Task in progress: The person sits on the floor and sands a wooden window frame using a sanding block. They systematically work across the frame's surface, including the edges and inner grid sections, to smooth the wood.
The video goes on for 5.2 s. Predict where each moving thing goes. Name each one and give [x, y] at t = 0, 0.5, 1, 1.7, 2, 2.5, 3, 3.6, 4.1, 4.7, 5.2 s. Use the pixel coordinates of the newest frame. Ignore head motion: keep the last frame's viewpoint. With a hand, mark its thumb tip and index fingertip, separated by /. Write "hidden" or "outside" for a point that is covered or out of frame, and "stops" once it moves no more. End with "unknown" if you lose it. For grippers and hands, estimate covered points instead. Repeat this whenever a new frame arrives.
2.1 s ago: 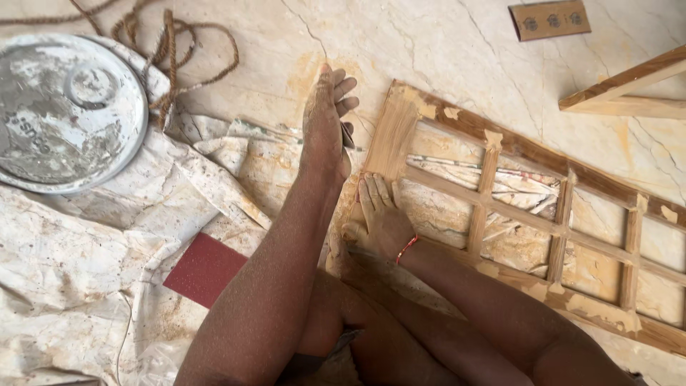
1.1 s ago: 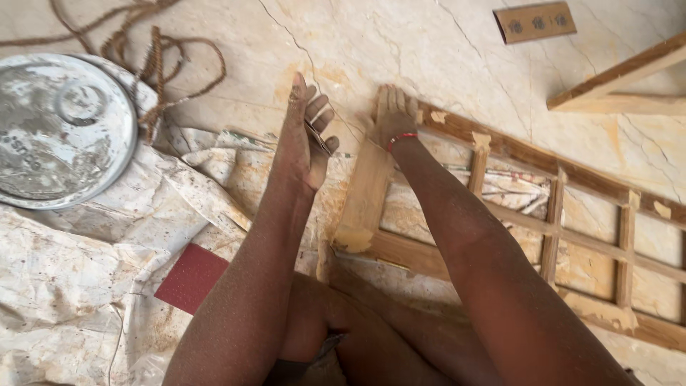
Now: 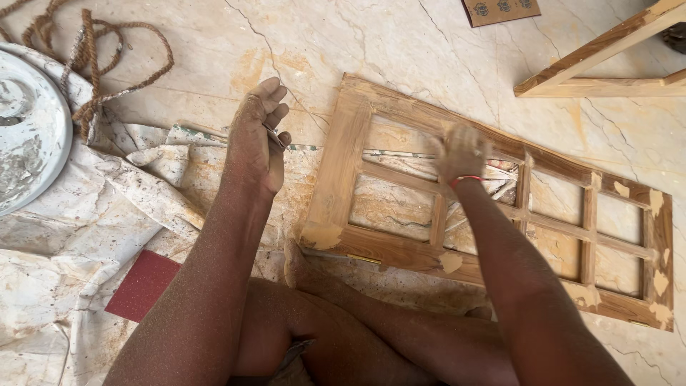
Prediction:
small folded red sandpaper: [465, 134] [346, 73] [441, 119] [338, 82] [339, 83] [468, 130] [437, 120] [452, 125] [494, 146] [534, 143] [596, 178]
left hand: [270, 102]/[277, 84] [251, 89]/[268, 78] [279, 93]/[289, 75] [278, 96]/[289, 81] [280, 100]/[290, 83] [275, 97]/[288, 79] [320, 169]/[314, 156] [348, 173]/[334, 146] [370, 179]/[354, 137] [367, 174]/[351, 134] [364, 168]/[352, 130]
right hand: [444, 146]/[461, 145] [309, 94]/[339, 63] [401, 116]/[442, 96] [313, 111]/[337, 74] [321, 106]/[341, 75] [434, 125]/[458, 126] [403, 139]/[425, 114] [421, 139]/[443, 119] [459, 155]/[488, 139] [513, 160]/[530, 144] [569, 164]/[587, 165]

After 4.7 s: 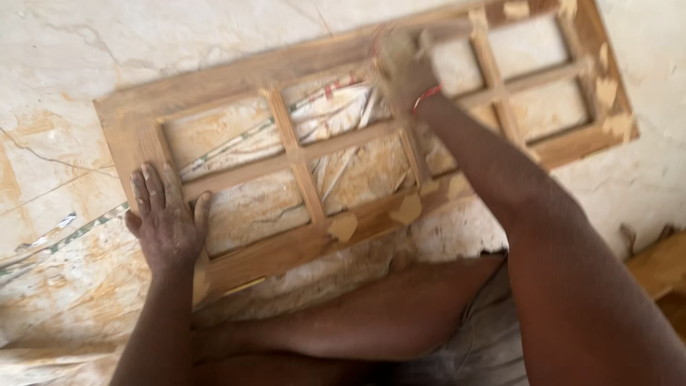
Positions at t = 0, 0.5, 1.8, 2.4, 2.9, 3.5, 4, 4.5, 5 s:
small folded red sandpaper: [388, 45] [477, 39] [388, 101] [403, 135] [421, 162] [418, 192] [294, 261] [277, 268] [316, 244]
left hand: [211, 208]/[169, 177] [207, 203]/[167, 172] [210, 208]/[170, 177] [209, 211]/[172, 183] [207, 213]/[166, 184] [203, 219]/[163, 191] [201, 226]/[159, 195] [196, 224]/[156, 197] [191, 218]/[153, 191]
right hand: [376, 78]/[387, 47] [439, 43]/[464, 28] [374, 148]/[386, 104] [402, 169]/[399, 138] [423, 195]/[433, 185] [426, 234]/[417, 197] [325, 281]/[291, 263] [307, 293]/[275, 278] [339, 256]/[315, 256]

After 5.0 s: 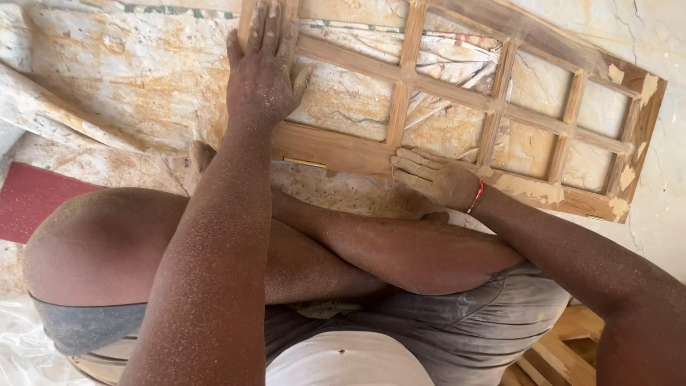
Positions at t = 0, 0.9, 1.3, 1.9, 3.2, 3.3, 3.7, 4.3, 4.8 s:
small folded red sandpaper: [402, 164] [335, 162] [439, 174] [423, 182] [447, 181] [496, 188] [481, 196] [513, 211] [547, 213]
left hand: [314, 64]/[297, 13] [308, 64]/[287, 15] [309, 64]/[283, 28] unknown
right hand: [414, 187]/[395, 174] [364, 206]/[343, 172] [433, 217]/[415, 175] [429, 214]/[411, 181] [467, 215]/[453, 191] [474, 219]/[480, 189] [459, 234]/[472, 200] [485, 237]/[516, 215] [511, 229]/[539, 212]

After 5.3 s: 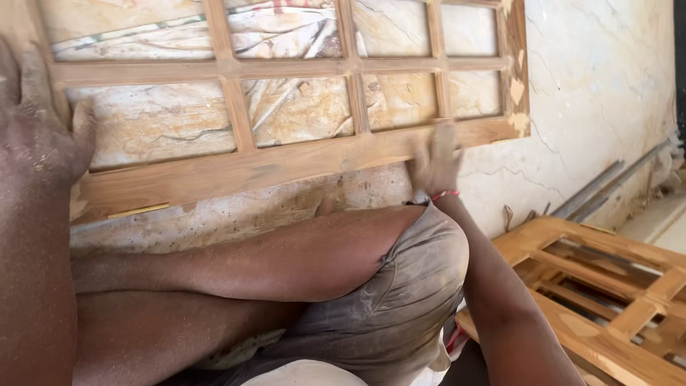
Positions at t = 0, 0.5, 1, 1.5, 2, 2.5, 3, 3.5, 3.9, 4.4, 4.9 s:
small folded red sandpaper: [443, 132] [424, 137] [491, 114] [458, 134] [419, 122] [269, 152] [128, 186] [155, 185] [29, 215] hidden hidden
left hand: [79, 99]/[14, 50] [83, 96]/[42, 70] [72, 100]/[59, 99] [76, 89]/[65, 89] [88, 80]/[21, 18] [35, 74]/outside [23, 90]/outside outside outside outside outside
right hand: [403, 155]/[414, 129] [418, 159]/[439, 129] [447, 149]/[473, 120] [446, 145]/[471, 116] [404, 167]/[410, 129] [300, 183]/[261, 161] [184, 217]/[126, 198] [200, 224]/[134, 201] [105, 245]/[24, 226] [88, 238]/[43, 219] [95, 239]/[40, 231]

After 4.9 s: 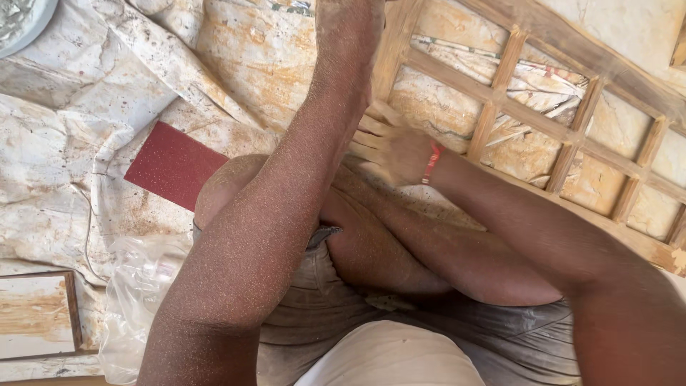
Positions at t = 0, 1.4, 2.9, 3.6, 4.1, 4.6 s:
small folded red sandpaper: hidden hidden hidden [581, 182] [594, 179] [546, 73]
left hand: outside outside/[372, 3] unknown
right hand: [365, 169]/[342, 147] [359, 125]/[361, 123] [341, 132]/[348, 126] [582, 180]/[584, 177] [590, 179]/[588, 178] [542, 73]/[560, 73]

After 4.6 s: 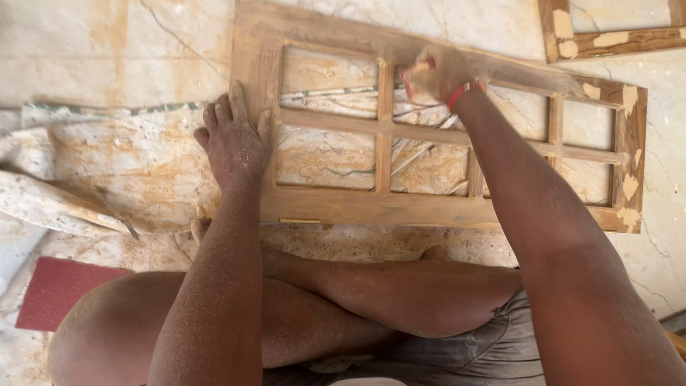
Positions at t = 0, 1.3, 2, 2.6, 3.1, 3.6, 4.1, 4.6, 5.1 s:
small folded red sandpaper: [412, 80] [383, 67] [372, 66] [378, 56] [543, 141] [532, 148] [484, 168] [480, 167] [472, 159]
left hand: [269, 113]/[234, 89] [264, 111]/[232, 85] [263, 110]/[231, 85] [263, 113]/[231, 89] [266, 119]/[236, 93] [289, 145]/[247, 112] [286, 147]/[247, 117] [287, 147]/[246, 118] [281, 145]/[240, 117]
right hand: [407, 82]/[424, 77] [379, 60]/[392, 58] [371, 58]/[384, 56] [382, 45]/[390, 48] [536, 135]/[540, 136] [529, 146]/[526, 138] [481, 165]/[491, 164] [478, 161]/[487, 160] [467, 155]/[475, 158]

